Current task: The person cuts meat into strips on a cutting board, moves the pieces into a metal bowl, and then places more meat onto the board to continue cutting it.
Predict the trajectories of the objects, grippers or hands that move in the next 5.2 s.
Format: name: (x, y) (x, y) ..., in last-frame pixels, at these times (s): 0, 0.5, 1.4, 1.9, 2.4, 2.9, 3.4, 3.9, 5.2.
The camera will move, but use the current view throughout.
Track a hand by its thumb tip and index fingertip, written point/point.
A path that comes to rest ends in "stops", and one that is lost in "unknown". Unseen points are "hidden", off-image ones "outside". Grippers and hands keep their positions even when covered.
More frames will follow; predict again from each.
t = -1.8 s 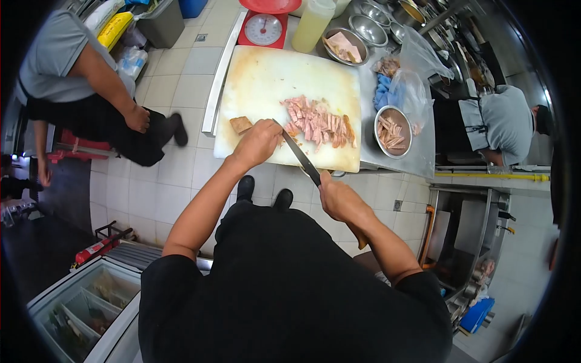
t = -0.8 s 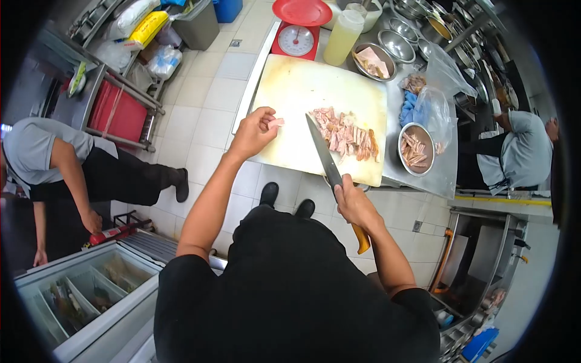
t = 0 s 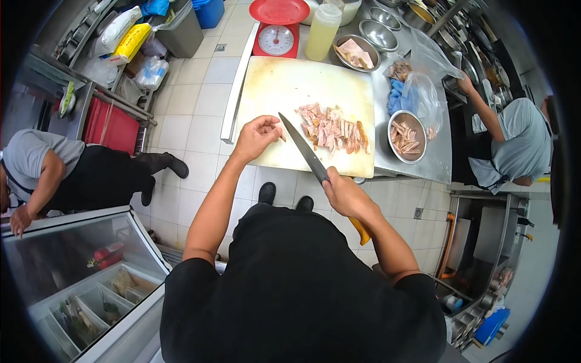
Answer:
long knife with yellow handle: (321, 174) (318, 173) (309, 166) (293, 158) (314, 171) (307, 176) (303, 175) (301, 173) (321, 168)
small browned piece of meat: (275, 132) (273, 131) (275, 131) (273, 133) (273, 139) (274, 143) (272, 143) (271, 144) (287, 132)
left hand: (280, 132)/(280, 123) (275, 127)/(274, 125) (273, 125)/(275, 122) (272, 129)/(272, 127) (267, 137)/(268, 134) (269, 140)/(273, 135) (266, 142)/(269, 136) (264, 142)/(266, 138) (285, 125)/(288, 121)
right hand: (326, 182)/(332, 180) (324, 184)/(331, 182) (322, 178)/(323, 175) (303, 174)/(303, 167) (319, 180)/(326, 177) (319, 196)/(319, 190) (315, 189)/(315, 183) (313, 187)/(313, 180) (330, 182)/(330, 176)

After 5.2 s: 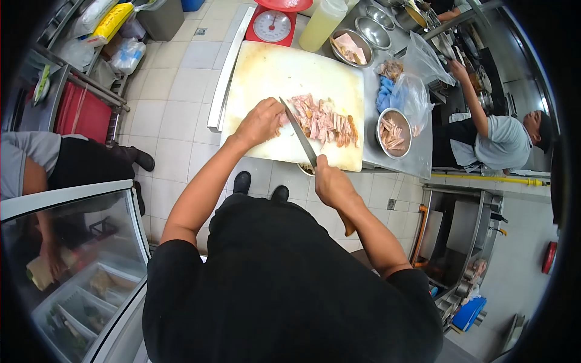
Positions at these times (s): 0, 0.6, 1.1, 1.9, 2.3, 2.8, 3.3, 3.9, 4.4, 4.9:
long knife with yellow handle: (314, 162) (307, 164) (312, 163) (322, 172) (319, 173) (367, 174) (353, 179) (341, 177) (377, 178) (406, 190)
pile of pink meat strips: (323, 122) (323, 122) (323, 122) (323, 122) (323, 122) (323, 122) (330, 120) (322, 113) (359, 113) (401, 130)
left hand: (278, 115)/(282, 111) (275, 115)/(277, 113) (274, 115)/(275, 113) (287, 111)/(290, 105) (288, 109)/(291, 107) (287, 141)/(270, 110) (357, 147)/(341, 110) (338, 124)/(332, 107) (377, 120)/(372, 104) (407, 133)/(407, 120)
right hand: (324, 175)/(323, 169) (316, 177)/(316, 172) (319, 174)/(324, 172) (330, 182)/(332, 180) (325, 188)/(326, 180) (368, 187)/(371, 185) (356, 184)/(355, 184) (343, 183)/(337, 182) (377, 186)/(376, 189) (407, 195)/(405, 200)

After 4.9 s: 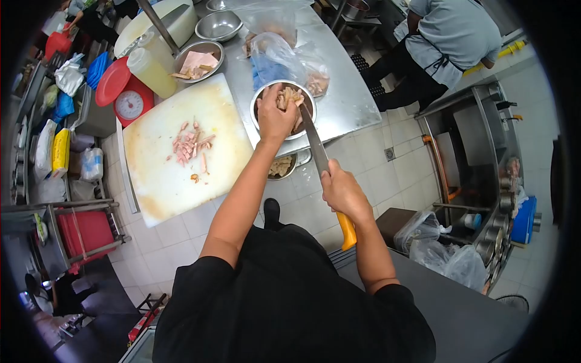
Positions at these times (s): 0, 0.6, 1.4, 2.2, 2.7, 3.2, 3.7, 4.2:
long knife with yellow handle: (322, 166) (254, 146) (246, 198) (283, 176) (324, 166) (308, 169) (291, 167) (280, 154)
pale meat block with browned edge: (197, 64) (197, 64) (197, 64) (197, 64) (197, 64) (209, 62) (201, 56) (179, 50)
left hand: (289, 101)/(281, 87) (189, 131)/(189, 129) (218, 175)/(200, 145) (268, 105)/(262, 97) (274, 87)/(270, 74) (213, 70)/(206, 58) (203, 62)/(196, 55) (175, 50)/(170, 41)
right hand: (324, 173)/(329, 177) (258, 148)/(262, 146) (251, 200)/(247, 208) (282, 180)/(283, 189) (323, 174)/(318, 183) (309, 180)/(305, 190) (290, 177)/(289, 188) (281, 164)/(282, 176)

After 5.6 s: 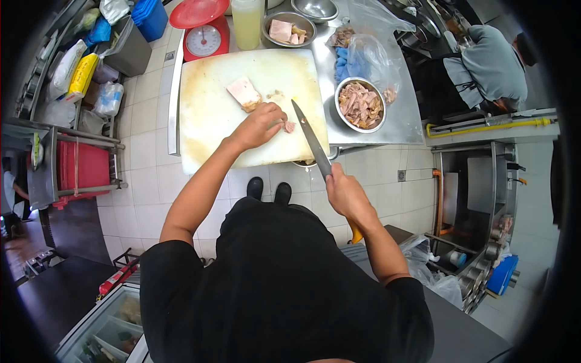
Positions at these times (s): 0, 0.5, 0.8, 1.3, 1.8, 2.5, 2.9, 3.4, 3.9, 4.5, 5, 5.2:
long knife with yellow handle: (325, 169) (308, 164) (313, 167) (303, 167) (292, 171) (281, 164) (287, 161) (284, 173) (279, 180) (275, 185) (269, 180) (263, 175)
pale meat block with browned edge: (244, 93) (244, 93) (248, 97) (249, 111) (252, 130) (253, 130) (247, 140) (239, 136) (234, 141) stops
left hand: (280, 126)/(284, 120) (281, 125)/(284, 124) (243, 97)/(256, 80) (246, 126)/(242, 102) (245, 145)/(246, 125) (246, 144)/(249, 123) (239, 153)/(248, 129) (245, 146)/(238, 124) (230, 139)/(232, 132) stops
right hand: (329, 178)/(335, 177) (315, 181)/(319, 179) (316, 178)/(324, 177) (307, 178)/(314, 176) (302, 186)/(305, 182) (292, 180)/(292, 174) (291, 168)/(298, 166) (288, 179)/(296, 175) (284, 192)/(293, 186) (284, 197)/(291, 194) (281, 192)/(285, 189) (273, 184)/(279, 182)

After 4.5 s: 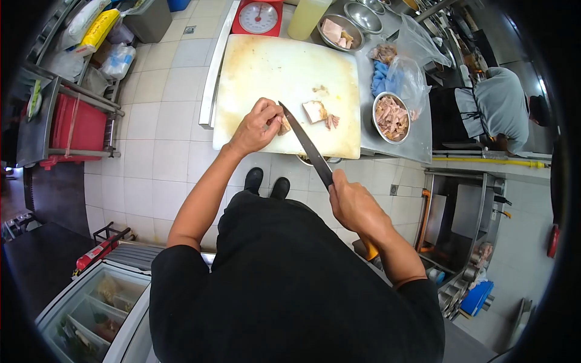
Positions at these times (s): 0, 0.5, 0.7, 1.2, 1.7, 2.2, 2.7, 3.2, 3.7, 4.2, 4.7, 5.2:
long knife with yellow handle: (326, 176) (320, 170) (315, 164) (301, 148) (293, 142) (305, 162) (299, 156) (314, 144) (341, 166) (339, 166) (330, 165) (329, 165)
pale meat block with browned edge: (281, 124) (283, 125) (283, 125) (283, 125) (282, 125) (282, 126) (282, 126) (267, 125) (255, 84) stops
flat pink meat slice: hidden hidden hidden hidden hidden hidden hidden (292, 120) (292, 120) (277, 114) (289, 122) (293, 125)
left hand: (279, 119)/(282, 114) (280, 119)/(283, 113) (278, 118)/(282, 113) (279, 118)/(282, 113) (278, 118)/(282, 113) (276, 119)/(280, 115) (277, 120)/(280, 115) (279, 133)/(269, 115) (285, 105)/(287, 90) (284, 118)/(284, 116) (293, 111)/(292, 113) (291, 136)/(295, 118)
right hand: (334, 189)/(341, 187) (332, 183)/(336, 181) (325, 175)/(330, 174) (311, 160)/(314, 159) (301, 157)/(304, 151) (317, 178)/(319, 172) (308, 173)/(310, 167) (313, 155)/(322, 156) (340, 174)/(345, 178) (339, 175)/(343, 179) (335, 173)/(337, 171) (334, 174)/(337, 174)

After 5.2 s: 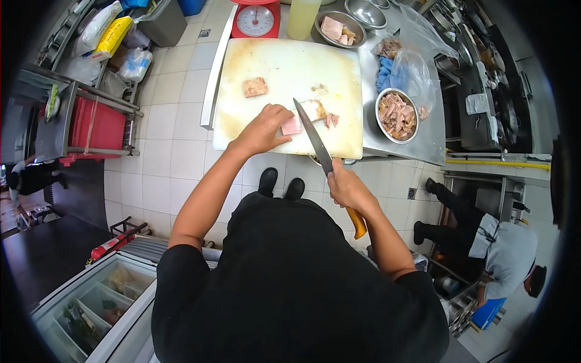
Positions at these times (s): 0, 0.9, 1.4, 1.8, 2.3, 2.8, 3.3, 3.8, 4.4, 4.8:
long knife with yellow handle: (327, 165) (328, 164) (329, 161) (336, 178) (328, 164) (321, 162) (317, 160) (318, 162) (313, 162) (305, 157)
right hand: (331, 174)/(335, 174) (331, 171)/(336, 170) (336, 173)/(339, 169) (343, 192)/(346, 188) (338, 181)/(338, 176) (331, 178)/(331, 171) (323, 171)/(327, 167) (329, 174)/(330, 169) (318, 170)/(322, 167) (311, 173)/(314, 166)

